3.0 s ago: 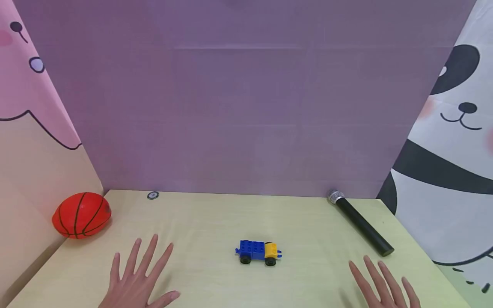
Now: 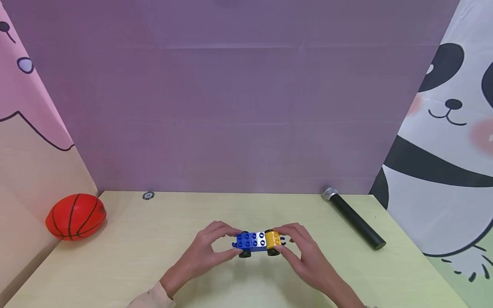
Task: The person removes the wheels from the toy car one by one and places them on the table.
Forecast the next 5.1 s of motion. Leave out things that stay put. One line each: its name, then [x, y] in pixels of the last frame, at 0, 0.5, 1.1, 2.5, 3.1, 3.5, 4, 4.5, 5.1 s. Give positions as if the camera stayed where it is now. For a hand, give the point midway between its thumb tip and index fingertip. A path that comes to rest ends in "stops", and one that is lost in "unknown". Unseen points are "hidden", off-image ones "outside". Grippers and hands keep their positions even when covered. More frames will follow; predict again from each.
blue and yellow toy car: [258, 241] [252, 260] [257, 262] stops
black toy wheel: [273, 252] [270, 267] [277, 255] [271, 244] [273, 245] [270, 240] [272, 242] stops
black toy wheel: [245, 254] [238, 278] [255, 283] [264, 279] [267, 281] stops
left hand: [252, 240] [255, 239] [265, 255] [268, 252] stops
right hand: [283, 237] [279, 249] [278, 244] [275, 240] stops

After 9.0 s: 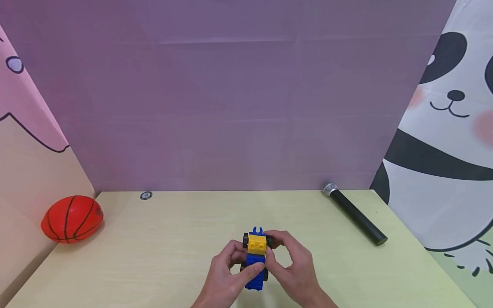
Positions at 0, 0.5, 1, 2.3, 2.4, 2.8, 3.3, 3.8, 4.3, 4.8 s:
blue and yellow toy car: [256, 259] [256, 262] [257, 262] [249, 261] [248, 258] [243, 255] [244, 255] [244, 257] [243, 254] [244, 251]
black toy wheel: [266, 275] [266, 276] [267, 277] [261, 282] [260, 278] [254, 273] [255, 274] [255, 275] [255, 271] [256, 269]
left hand: [266, 249] [266, 252] [267, 253] [260, 242] [258, 241] [253, 242] [255, 243] [254, 245] [254, 243] [254, 240]
right hand: [273, 237] [274, 239] [274, 235] [277, 235] [279, 233] [277, 239] [283, 238] [283, 239] [286, 232] [264, 254]

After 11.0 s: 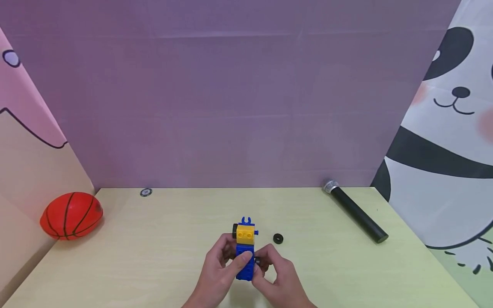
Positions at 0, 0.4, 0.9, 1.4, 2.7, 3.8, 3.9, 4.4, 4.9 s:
black toy wheel: [257, 262] [259, 262] [259, 262] [257, 260] [261, 264] [268, 260] [270, 256] [272, 252] [280, 249]
right hand: [262, 259] [263, 258] [262, 257] [263, 255] [266, 253] [271, 252] [271, 247] [275, 240] [286, 238]

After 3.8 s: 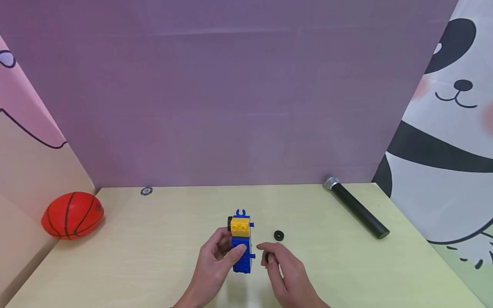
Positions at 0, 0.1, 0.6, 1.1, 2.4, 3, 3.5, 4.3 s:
blue and yellow toy car: [241, 243] [240, 242] [241, 243] [241, 243] [238, 243] [239, 245] [238, 243] [249, 251]
black toy wheel: [268, 258] [270, 253] [272, 250] [280, 246] [295, 235] stops
right hand: [272, 249] [271, 245] [276, 237] [287, 235] [299, 230] [299, 230] [303, 229] [268, 256]

